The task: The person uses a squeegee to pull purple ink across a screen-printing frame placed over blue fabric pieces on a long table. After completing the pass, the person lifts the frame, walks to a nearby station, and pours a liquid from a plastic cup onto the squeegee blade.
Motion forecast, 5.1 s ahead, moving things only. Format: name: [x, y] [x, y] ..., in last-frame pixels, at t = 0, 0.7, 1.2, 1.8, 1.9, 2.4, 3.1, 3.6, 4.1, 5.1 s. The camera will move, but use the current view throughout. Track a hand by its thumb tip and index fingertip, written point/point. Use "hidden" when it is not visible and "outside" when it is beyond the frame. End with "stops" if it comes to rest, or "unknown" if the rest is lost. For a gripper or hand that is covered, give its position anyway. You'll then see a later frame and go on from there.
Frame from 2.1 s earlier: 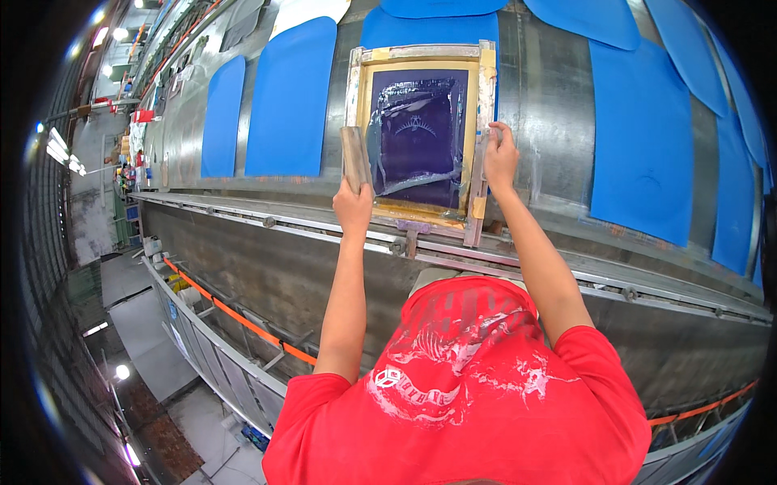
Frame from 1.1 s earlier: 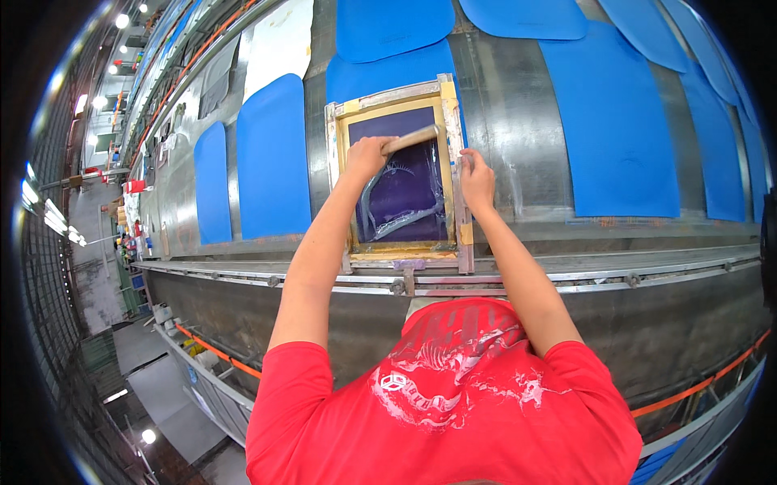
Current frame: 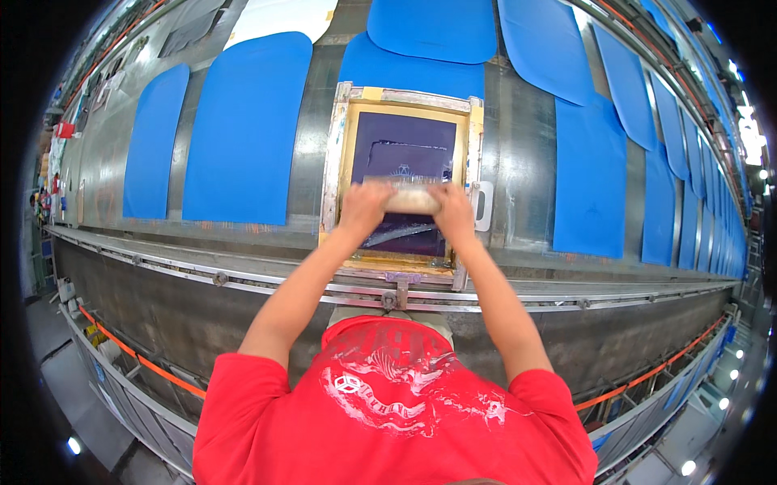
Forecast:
wooden screen-printing frame with purple mesh: [403, 182] [403, 182] [403, 182] [398, 179] [396, 177] [304, 174] [304, 179] [304, 179] [304, 179] [312, 175]
wooden squeegee: [408, 199] [403, 213] [408, 207] [419, 234] [405, 243] [301, 232] [311, 168] [306, 205] [304, 207] [310, 202]
left hand: [379, 200]/[394, 190] [372, 211]/[388, 199] [378, 206]/[393, 195] [384, 230]/[405, 219] [368, 238]/[391, 228] [273, 243]/[287, 224] [283, 174]/[296, 161] [279, 201]/[293, 192] [280, 205]/[294, 194] [286, 212]/[296, 199]
right hand: [439, 205]/[430, 189] [436, 214]/[428, 199] [437, 215]/[433, 196] [485, 169]/[481, 167] [486, 164]/[482, 163] [383, 167]/[381, 165] [327, 167]/[337, 146] [332, 211]/[327, 193] [334, 217]/[325, 196] [390, 171]/[395, 168]

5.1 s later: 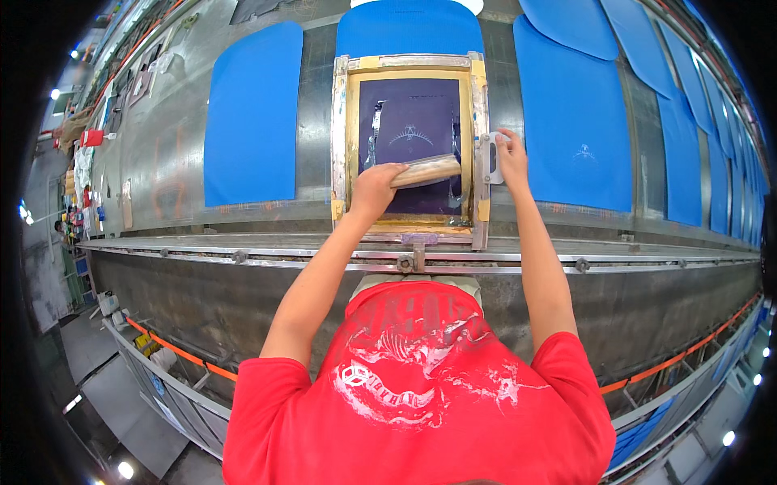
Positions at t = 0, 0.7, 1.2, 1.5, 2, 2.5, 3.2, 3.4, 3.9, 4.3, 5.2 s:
wooden screen-printing frame with purple mesh: [410, 145] [271, 157] [267, 164] [258, 165] [258, 165] [258, 165] [258, 165] [258, 165] [258, 165] [258, 165] [271, 158]
wooden squeegee: [421, 172] [276, 214] [257, 229] [257, 150] [255, 189] [258, 193] [265, 130] [259, 183] [261, 247] [238, 217] [253, 203]
left hand: [392, 185]/[406, 170] [257, 230]/[262, 211] [241, 233]/[247, 222] [239, 160]/[247, 148] [238, 187]/[246, 177] [240, 193]/[248, 185] [246, 139]/[255, 128] [241, 186]/[250, 177] [248, 253]/[252, 239] [227, 232]/[226, 218] [238, 213]/[243, 203]
right hand: [497, 138]/[498, 135] [333, 136]/[334, 133] [315, 142]/[318, 141] [270, 143]/[280, 125] [278, 193]/[270, 176] [280, 197]/[272, 180] [286, 139]/[280, 124] [281, 190]/[273, 173] [285, 257]/[270, 238] [278, 194]/[280, 173] [312, 140]/[314, 132]

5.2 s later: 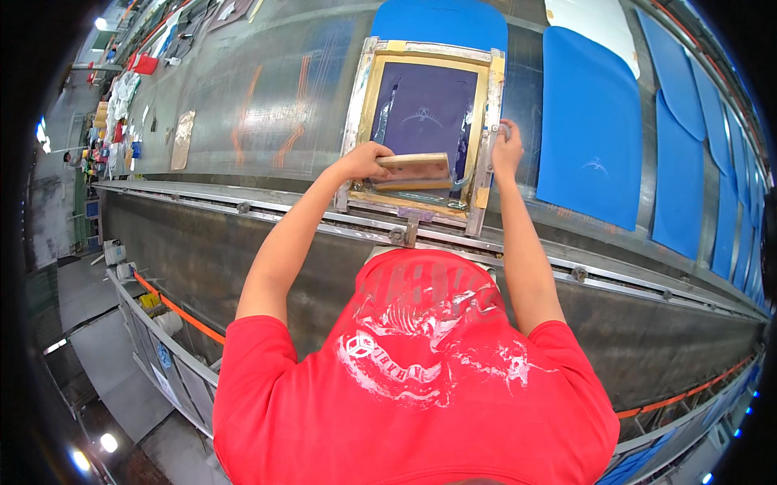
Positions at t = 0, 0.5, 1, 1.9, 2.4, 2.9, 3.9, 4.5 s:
wooden screen-printing frame with purple mesh: [422, 129] [423, 134] [423, 127] [379, 103] [184, 149] [160, 255] [142, 234] [132, 236]
wooden squeegee: [409, 171] [420, 91] [417, 190] [295, 155] [149, 213] [166, 293] [140, 261] [132, 254]
left hand: [388, 178]/[392, 167] [392, 101]/[399, 89] [386, 194]/[401, 183] [272, 163]/[304, 159] [144, 230]/[157, 217] [163, 299]/[170, 296] [138, 267]/[143, 265] [130, 258]/[135, 257]
right hand: [502, 129]/[503, 122] [502, 135]/[502, 127] [505, 130]/[505, 122] [540, 84]/[548, 72] [189, 100]/[204, 82] [141, 216]/[141, 215] [133, 209]/[133, 209] [121, 216]/[120, 215]

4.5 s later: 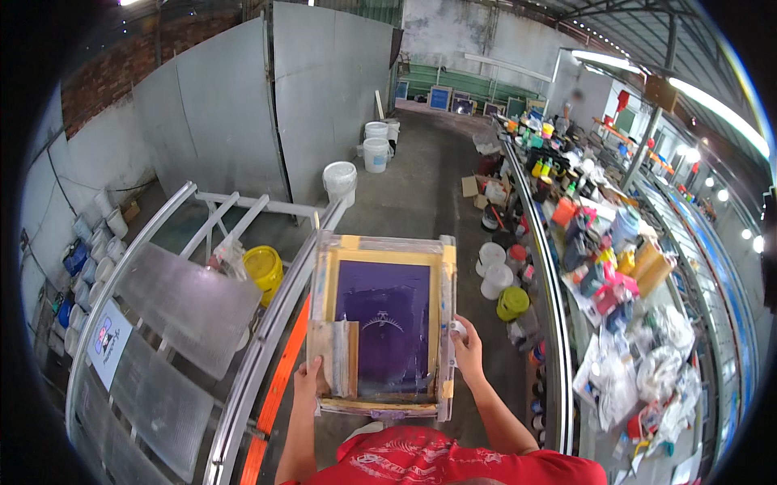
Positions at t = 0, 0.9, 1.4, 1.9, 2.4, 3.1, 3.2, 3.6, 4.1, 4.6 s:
wooden screen-printing frame with purple mesh: [382, 327] [423, 193] [411, 158] [420, 143] [412, 127] [429, 116] [433, 115] [443, 114] [458, 111] [488, 116]
wooden squeegee: [333, 358] [388, 204] [385, 160] [395, 139] [396, 128] [406, 116] [413, 117] [426, 112] [443, 108] [478, 112]
left hand: [319, 358]/[324, 362] [374, 207]/[375, 219] [378, 163]/[376, 174] [390, 139]/[385, 150] [389, 131]/[388, 141] [403, 116]/[404, 123] [408, 116]/[409, 123] [423, 114]/[421, 120] [441, 105]/[438, 112] [476, 109]/[473, 115]
right hand: [456, 333]/[458, 321] [455, 196]/[455, 197] [441, 163]/[440, 165] [445, 151]/[444, 154] [434, 129]/[433, 130] [446, 118]/[446, 118] [449, 118]/[449, 118] [456, 115]/[456, 116] [469, 113]/[469, 115] [493, 118]/[492, 121]

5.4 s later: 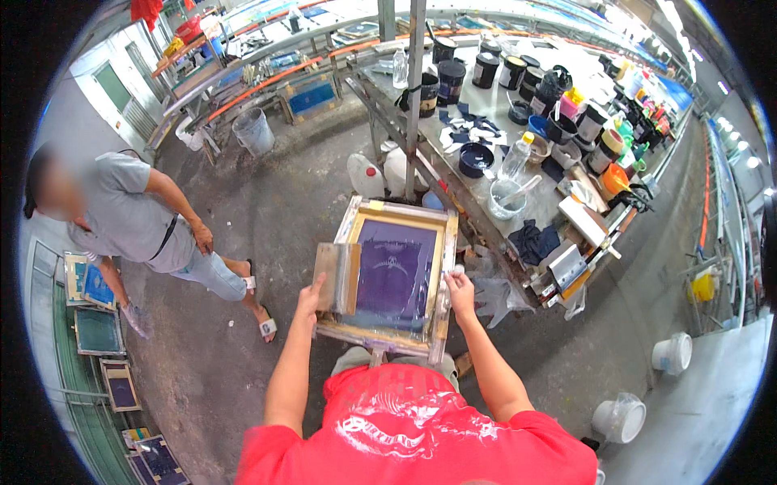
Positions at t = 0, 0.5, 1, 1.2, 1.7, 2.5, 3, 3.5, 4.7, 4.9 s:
wooden screen-printing frame with purple mesh: [391, 275] [401, 254] [407, 254] [404, 256] [416, 262] [405, 249] stops
wooden squeegee: [336, 278] [349, 250] [356, 250] [352, 254] [364, 251] [351, 246] stops
clear plastic cup: [506, 199] [506, 199] [506, 199] [506, 199] [506, 199] [506, 199] [492, 201] [496, 235] [356, 308] [333, 304]
flat whitish stirring stick: [521, 190] [521, 190] [521, 190] [521, 190] [521, 190] [521, 190] [511, 192] [520, 226] [333, 289] [324, 284]
left hand: [323, 273]/[328, 283] [334, 246]/[342, 257] [349, 247]/[355, 258] [344, 246]/[348, 258] [348, 244]/[346, 256] [463, 250]/[454, 232] [490, 224]/[469, 199] [483, 256]/[469, 236] [360, 333]/[364, 293] [342, 332]/[343, 292]
right hand: [445, 276]/[446, 276] [443, 260]/[452, 256] [488, 314]/[483, 317] [490, 333]/[483, 335] [442, 415]/[442, 418] [462, 394]/[461, 392] [491, 404]/[489, 405] [542, 291]/[543, 283] [367, 294]/[361, 283] [330, 251]/[327, 230]

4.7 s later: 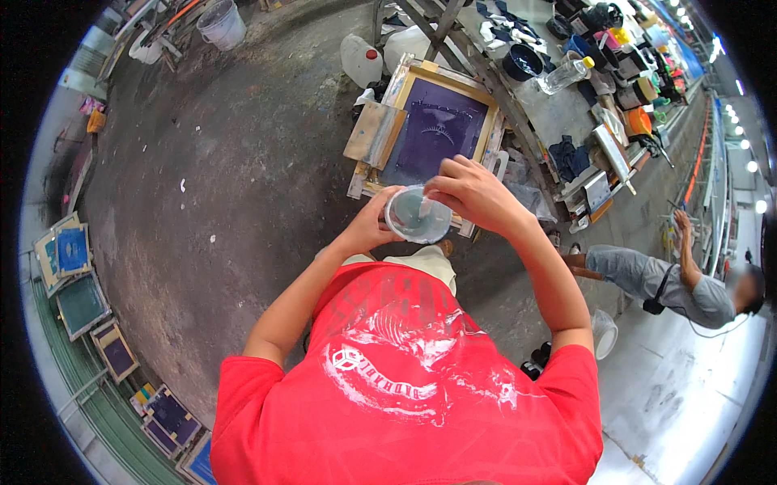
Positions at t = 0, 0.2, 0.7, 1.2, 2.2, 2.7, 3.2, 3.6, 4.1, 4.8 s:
wooden squeegee: [375, 135] [375, 135] [373, 142] [373, 140] [452, 92] [442, 169] [417, 218] [467, 117] [434, 103] [415, 137]
clear plastic cup: [418, 215] [391, 212] [267, 244] [288, 211] [298, 172] [326, 152] [324, 153] [329, 148] [327, 153] [330, 156]
flat whitish stirring stick: [426, 201] [387, 189] [250, 222] [274, 183] [283, 145] [309, 129] [311, 128] [314, 120] [311, 127] [314, 128]
left hand: [404, 239]/[407, 191] [386, 241]/[382, 191] [293, 285]/[256, 247] [297, 263]/[265, 225] [303, 220]/[281, 181] [331, 201]/[312, 162] [321, 199]/[307, 157] [326, 192]/[311, 151] [329, 203]/[310, 165] [329, 205]/[311, 159]
right hand: [435, 199]/[424, 185] [389, 144]/[380, 117] [342, 134]/[351, 126] [357, 114]/[378, 118] [470, 105]/[464, 90] [456, 178]/[452, 166] [428, 230]/[423, 213] [463, 132]/[472, 121] [446, 112]/[442, 102] [425, 148]/[418, 139]

